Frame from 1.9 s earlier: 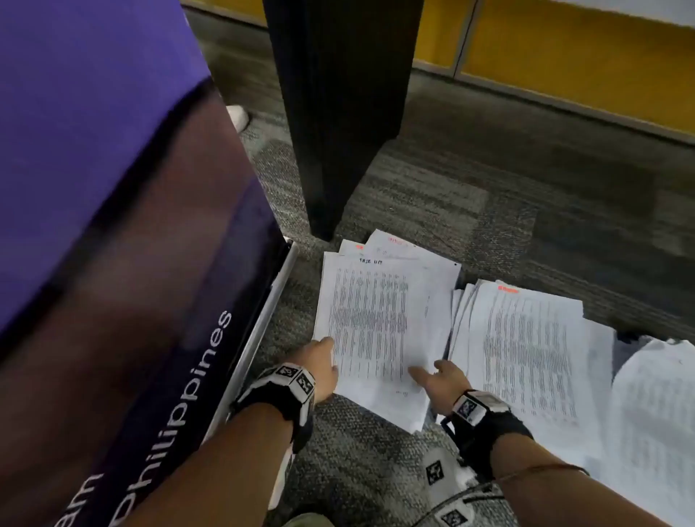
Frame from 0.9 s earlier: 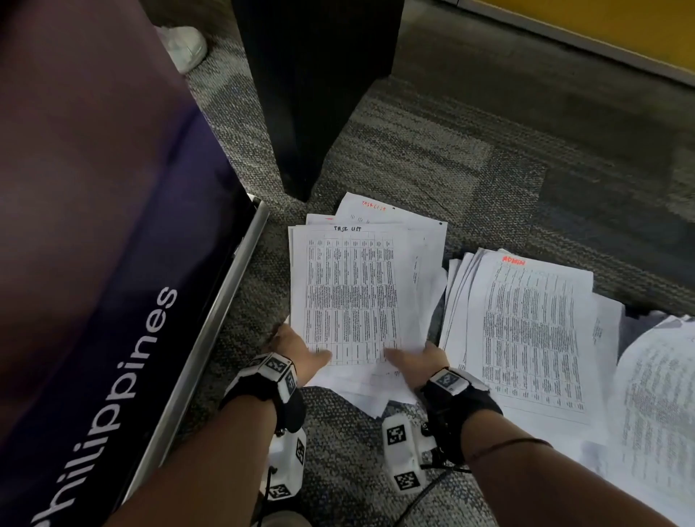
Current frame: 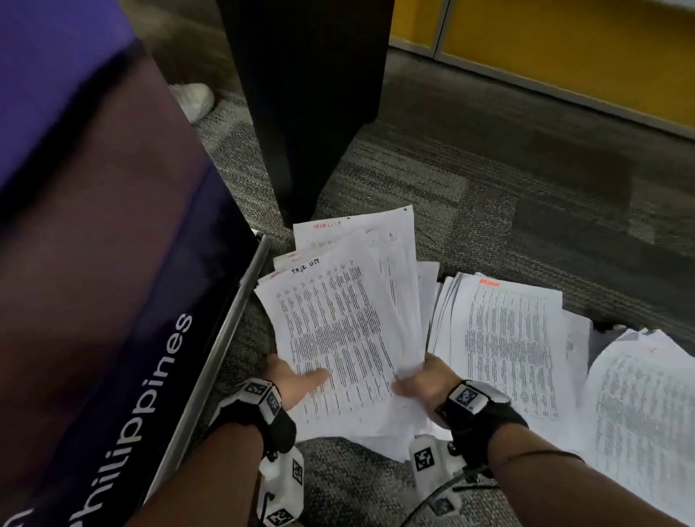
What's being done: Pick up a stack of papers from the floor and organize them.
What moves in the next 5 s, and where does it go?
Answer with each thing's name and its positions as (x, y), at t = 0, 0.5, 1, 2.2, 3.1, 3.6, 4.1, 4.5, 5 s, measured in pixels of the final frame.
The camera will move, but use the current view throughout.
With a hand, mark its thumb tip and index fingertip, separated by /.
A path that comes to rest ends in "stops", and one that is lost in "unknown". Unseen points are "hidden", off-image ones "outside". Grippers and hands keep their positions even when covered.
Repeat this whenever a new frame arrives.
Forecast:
stack of papers marked TASK LIST: (345, 332) (401, 343) hidden hidden hidden hidden hidden hidden hidden
left hand: (325, 364)/(268, 351) (346, 361)/(323, 351) unknown
right hand: (390, 390)/(390, 366) (511, 444)/(469, 358) unknown

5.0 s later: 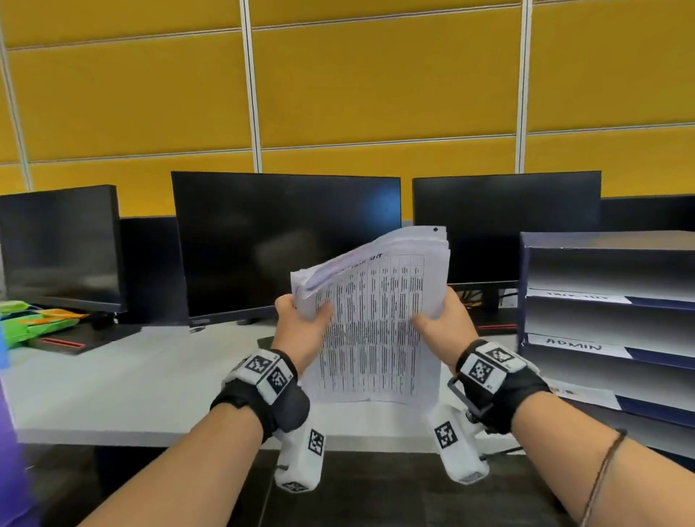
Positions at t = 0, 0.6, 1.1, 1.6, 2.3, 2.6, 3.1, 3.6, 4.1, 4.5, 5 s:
stack of papers marked TASK LIST: (374, 324) (375, 328) (373, 329) (381, 333) (381, 323) (383, 303) (371, 324) (371, 326) (367, 329) (370, 332) (372, 335)
left hand: (336, 296)/(311, 294) (332, 256)/(335, 249) (324, 233)/(328, 247) (345, 302)/(292, 252) (342, 286)/(323, 286) (339, 264)/(332, 268) (326, 285)/(298, 284) (331, 308)/(317, 312) (315, 290)/(303, 289) (316, 268)/(294, 233) (328, 246)/(343, 240)
right hand: (413, 316)/(420, 289) (414, 311)/(418, 286) (413, 305)/(415, 288) (430, 308)/(430, 294) (418, 307)/(425, 278) (422, 292)/(422, 268) (419, 316)/(420, 292) (401, 323)/(415, 298) (417, 324)/(417, 302) (417, 329)/(414, 304) (418, 332)/(415, 304)

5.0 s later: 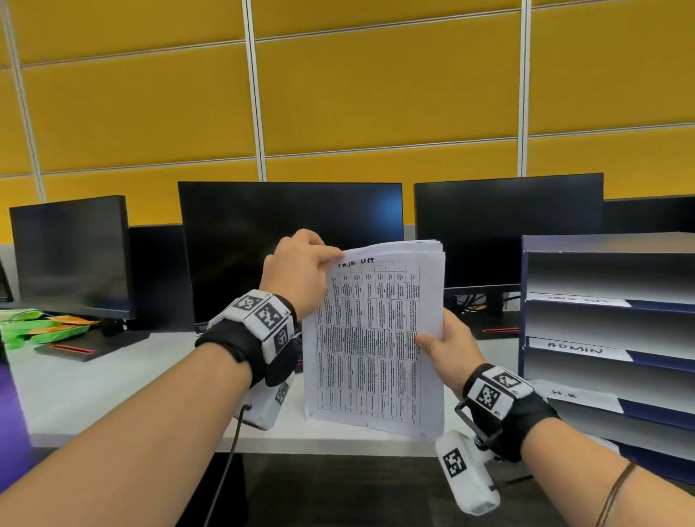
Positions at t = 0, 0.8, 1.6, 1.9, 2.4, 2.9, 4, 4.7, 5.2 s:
stack of papers marked TASK LIST: (374, 340) (365, 332) (368, 335) (369, 335) (373, 339) (363, 340) (371, 336) (368, 332) (432, 338)
left hand: (329, 253)/(344, 247) (318, 294)/(306, 296) (321, 359)/(312, 354) (321, 348)/(307, 347) (312, 238)/(314, 251) (302, 241)/(312, 273) (325, 275)/(313, 283) (320, 350)/(316, 352) (363, 354)/(353, 348)
right hand: (419, 336)/(416, 309) (410, 331)/(409, 306) (411, 368)/(415, 346) (415, 371)/(413, 350) (418, 374)/(418, 351) (418, 373)/(416, 349) (414, 356)/(418, 337) (418, 381)/(419, 356) (532, 383)/(524, 360)

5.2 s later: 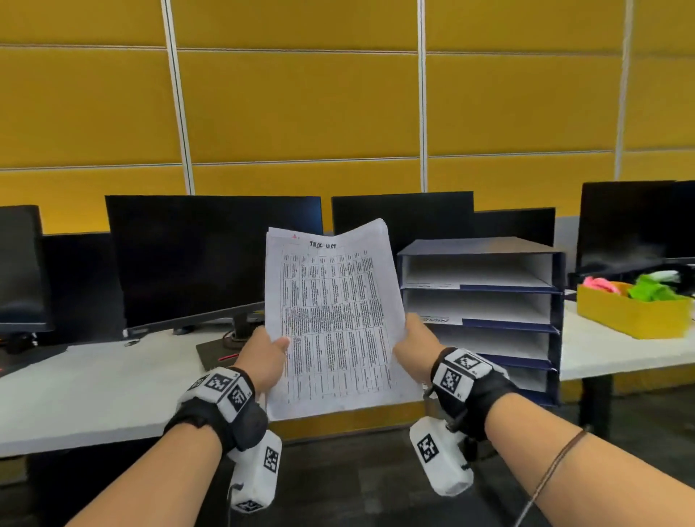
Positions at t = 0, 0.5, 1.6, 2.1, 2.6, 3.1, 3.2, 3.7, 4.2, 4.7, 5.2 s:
stack of papers marked TASK LIST: (335, 319) (424, 353) (486, 291) (476, 282) (472, 275) stops
left hand: (284, 336)/(277, 334) (365, 362)/(359, 358) (433, 283)/(422, 283) (421, 257)/(414, 277) (427, 283)/(423, 281) (426, 282)/(423, 281) (423, 286)/(423, 282) (428, 284)/(423, 277) (424, 282)/(420, 277) (423, 284)/(419, 277) (417, 279)/(415, 278)
right hand: (397, 343)/(394, 329) (508, 393)/(500, 382) unknown

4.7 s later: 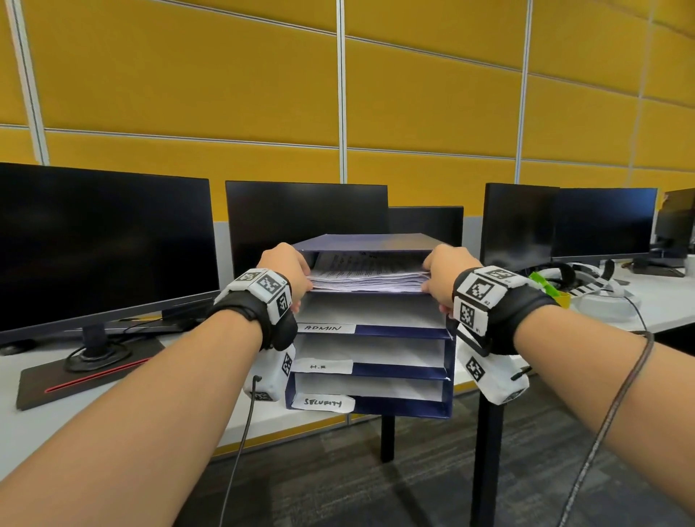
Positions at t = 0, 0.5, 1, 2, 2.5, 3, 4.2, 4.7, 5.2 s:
left hand: (310, 285)/(306, 278) (304, 280)/(304, 278) (295, 285)/(304, 281) (303, 288)/(302, 292) unknown
right hand: (425, 285)/(427, 278) (434, 281)/(427, 273) (430, 286)/(419, 280) (414, 288)/(416, 285) (419, 286)/(420, 284) (422, 282)/(404, 268) (420, 288)/(422, 287) (426, 294)/(428, 295) (427, 295)/(420, 285)

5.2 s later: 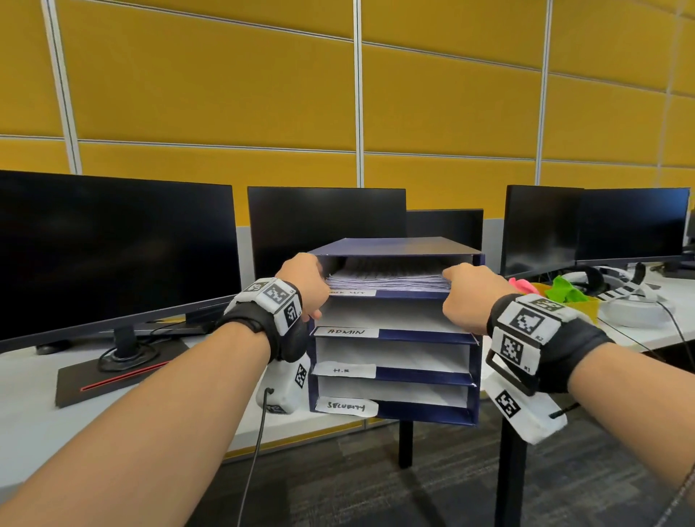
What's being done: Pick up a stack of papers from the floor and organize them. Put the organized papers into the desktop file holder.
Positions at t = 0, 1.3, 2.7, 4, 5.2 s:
stack of papers marked TASK LIST: (388, 278) (373, 293) hidden hidden hidden
left hand: (318, 290)/(325, 283) outside outside outside outside
right hand: (453, 300)/(444, 290) outside outside outside outside

